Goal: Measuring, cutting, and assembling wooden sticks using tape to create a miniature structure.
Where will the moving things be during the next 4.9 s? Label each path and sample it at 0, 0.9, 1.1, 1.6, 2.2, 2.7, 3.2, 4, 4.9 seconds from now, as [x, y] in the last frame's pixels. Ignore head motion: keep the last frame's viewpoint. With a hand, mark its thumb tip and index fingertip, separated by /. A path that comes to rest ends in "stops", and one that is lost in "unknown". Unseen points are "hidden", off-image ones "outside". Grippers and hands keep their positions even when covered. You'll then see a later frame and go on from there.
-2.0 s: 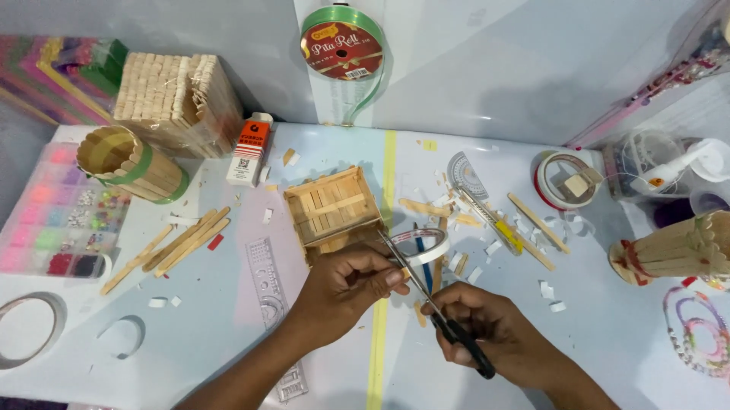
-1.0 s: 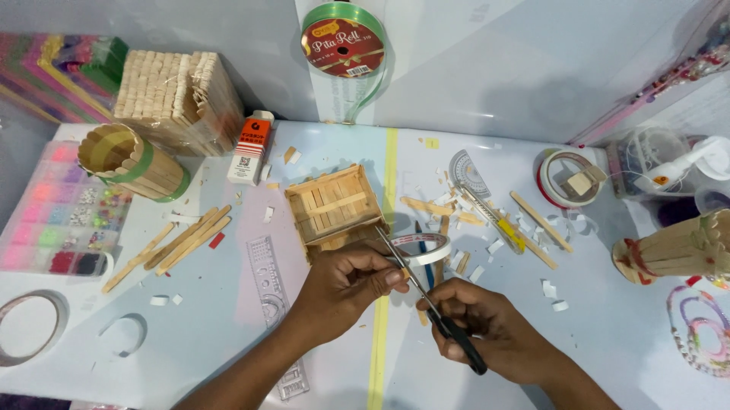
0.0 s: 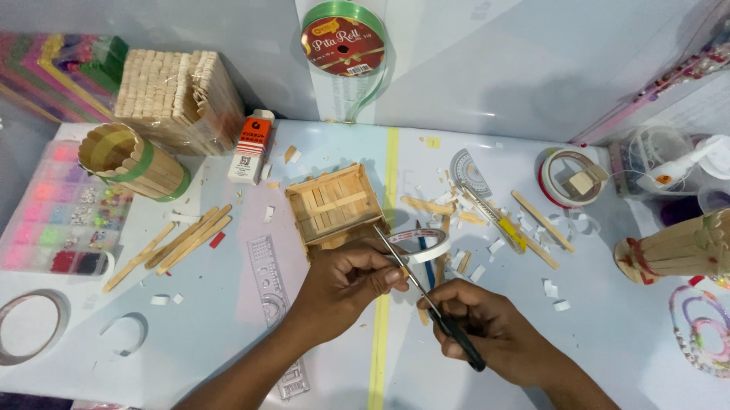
black-handled scissors: [433, 306] [462, 299] [493, 274] [474, 248] [417, 233] [417, 233] [417, 233] [456, 248] [349, 281]
white double-sided tape roll: [417, 245] [417, 243] [413, 244] [395, 269] [388, 276] stops
short wooden stick piece: [401, 272] [405, 273] [403, 271] [392, 261] [380, 250] [362, 240] [372, 239] [365, 228] [363, 235]
left hand: [399, 272]/[404, 282] [401, 276]/[407, 278] [398, 272]/[402, 282] [398, 321]/[390, 326] [378, 253]/[382, 256] [369, 244]/[372, 248] [375, 251]/[375, 240] [361, 234]/[370, 226] [361, 241]/[364, 233]
right hand: [438, 343]/[421, 306] [482, 327]/[438, 301] [512, 308]/[465, 271] [474, 274]/[477, 243] [388, 252]/[380, 253] [381, 252]/[380, 261] [382, 255]/[381, 266] [466, 276]/[480, 245] [401, 313]/[385, 276]

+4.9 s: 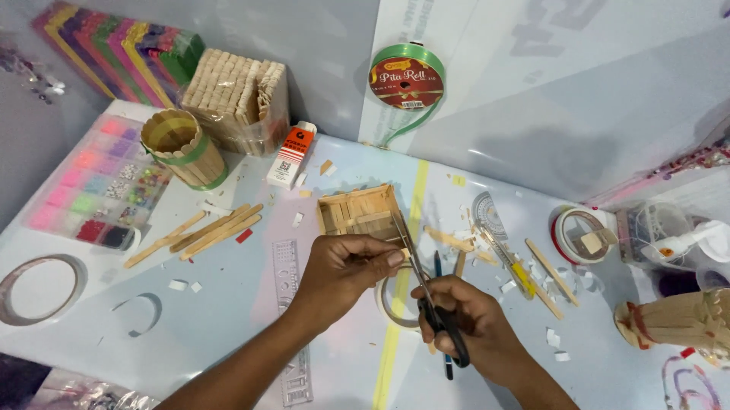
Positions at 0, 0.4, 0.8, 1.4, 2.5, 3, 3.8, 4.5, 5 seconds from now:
black-handled scissors: [427, 292] [429, 292] [429, 291] [428, 293] [486, 288] hidden hidden [502, 318] [502, 318]
yellow utility knife: [510, 264] [510, 264] [510, 264] [510, 264] [510, 264] [510, 264] [510, 264] [504, 249] [500, 238]
short wooden stick piece: [403, 255] [405, 258] [405, 258] [404, 258] [405, 247] [420, 259] [417, 262] [401, 260] [386, 237]
left hand: [402, 260]/[403, 253] [403, 264]/[405, 257] [405, 265]/[406, 258] [404, 265]/[404, 256] [405, 258]/[406, 245] [417, 266]/[420, 265] [421, 272]/[412, 286] [402, 265]/[406, 260] [388, 243]/[391, 230]
right hand: [434, 334]/[413, 297] [431, 331]/[411, 294] [429, 328]/[411, 293] [423, 327]/[410, 294] [490, 320]/[501, 302] [429, 262]/[426, 252] [422, 260]/[423, 273] [464, 236]/[459, 226] [500, 253]/[509, 254]

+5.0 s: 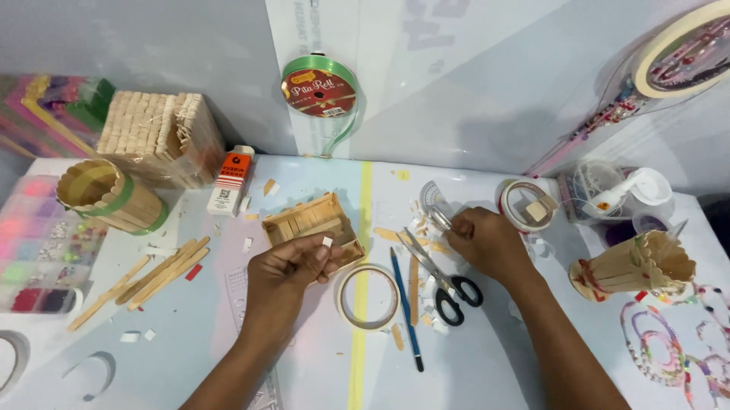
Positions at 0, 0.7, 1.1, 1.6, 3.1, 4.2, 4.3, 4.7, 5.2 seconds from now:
yellow utility knife: [446, 223] [395, 247] [389, 233] [388, 252] [395, 267] [443, 278] [443, 278] [460, 271] [380, 269]
short wooden stick piece: [325, 245] [305, 231] [311, 235] [313, 236] [307, 235] [359, 275] [359, 275] [362, 276] [354, 264]
left hand: [327, 250]/[330, 237] [308, 239]/[306, 226] [313, 246]/[312, 232] [317, 248]/[314, 230] [312, 241]/[312, 233] [359, 283]/[370, 267] [360, 283]/[370, 268] [361, 282]/[369, 271] [355, 272]/[360, 254]
right hand: [450, 237]/[459, 237] [387, 263]/[407, 273] [389, 246]/[378, 230] [390, 252]/[375, 245] [404, 277]/[387, 239] [375, 276]/[382, 278] [375, 276]/[384, 279] [393, 257]/[397, 256] [384, 277]/[376, 280]

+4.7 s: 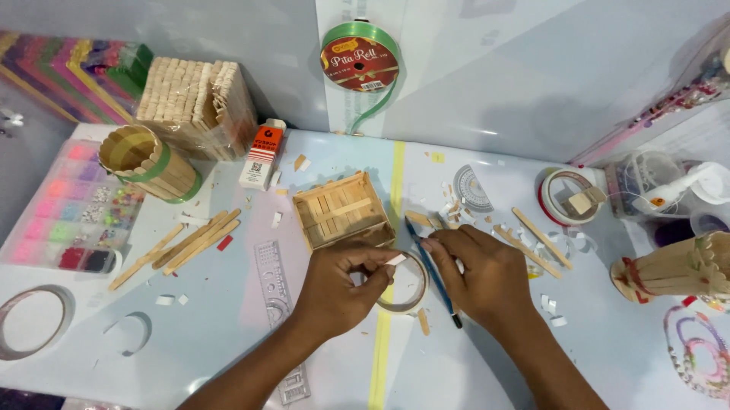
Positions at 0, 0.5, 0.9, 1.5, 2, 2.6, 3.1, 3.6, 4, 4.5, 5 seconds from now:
yellow utility knife: [502, 262] [416, 254] [418, 257] [436, 300] [417, 267] [417, 309] [407, 300] [409, 301] [410, 298] [407, 296] [428, 306]
short wooden stick piece: [395, 261] [387, 248] [393, 252] [391, 249] [393, 251] [386, 249] [391, 245] [398, 250] [395, 253] [392, 255] [397, 248]
left hand: [393, 267]/[402, 256] [388, 256]/[394, 238] [391, 262]/[397, 245] [389, 254]/[394, 245] [394, 259]/[394, 253] [382, 247]/[380, 242] [382, 249]/[380, 238] [388, 256]/[388, 238] stops
right hand: [429, 243]/[432, 242] [419, 263]/[410, 266] [411, 265]/[404, 262] [419, 262]/[412, 265] [414, 265]/[404, 262] [408, 260]/[403, 261] [409, 261]/[406, 249] [398, 263]/[407, 244] [406, 260]/[412, 244] [405, 264]/[415, 246] [420, 252]/[413, 243]

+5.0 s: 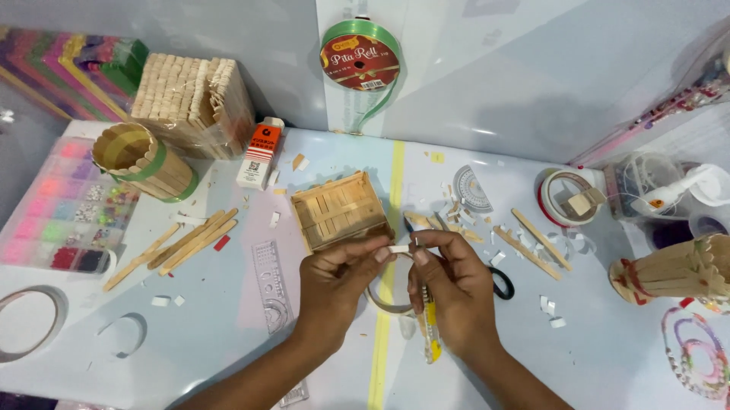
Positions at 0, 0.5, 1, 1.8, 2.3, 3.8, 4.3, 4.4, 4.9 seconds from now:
yellow utility knife: [428, 307] [443, 275] [430, 278] [413, 266] [413, 267] [416, 268] [430, 286] [431, 286] [418, 268]
short wooden stick piece: [397, 249] [401, 267] [392, 257] stops
left hand: [386, 255]/[387, 239] [406, 275]/[406, 251] [391, 261]/[397, 247] [393, 262]/[397, 248] [394, 263]/[398, 249] [393, 263]/[397, 249] [392, 262]/[394, 247] [392, 262]/[394, 245] [393, 264]/[389, 243]
right hand: [420, 253]/[412, 244] [412, 268]/[410, 245] [412, 271]/[406, 256] stops

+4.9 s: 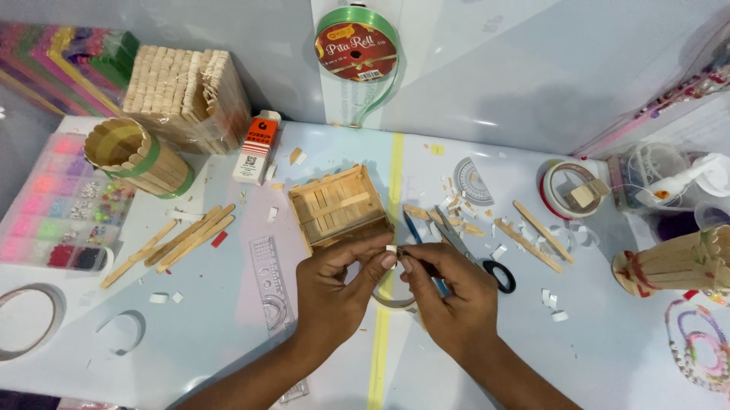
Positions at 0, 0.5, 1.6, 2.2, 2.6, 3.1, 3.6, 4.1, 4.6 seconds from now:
yellow utility knife: [417, 263] [417, 265] [466, 299] [459, 291] [455, 286] stops
short wooden stick piece: [390, 251] [391, 252] [390, 257] [404, 257] [407, 257] [434, 230] [428, 227] [410, 239] [359, 250]
popsicle stick box: [340, 210] [340, 210] [340, 210] [340, 210] [340, 210] [340, 210] [340, 210] [336, 216] [359, 222]
white tape backing scrap: hidden hidden hidden [406, 267] [410, 271] [345, 237] hidden hidden hidden
left hand: [391, 259]/[387, 238] [393, 259]/[391, 240] [388, 255]/[388, 255] [388, 261]/[399, 263] [386, 265]/[404, 272] [339, 227]/[341, 228] [281, 253]/[289, 247] [333, 287]/[291, 183] [324, 277]/[312, 183]
right hand: [408, 264]/[403, 253] [406, 264]/[402, 251] [435, 239]/[431, 239] [417, 260]/[411, 270] [418, 260]/[413, 266] [452, 228]/[445, 232] [441, 226]/[437, 230] [426, 239]/[423, 243] [373, 245]/[367, 250]

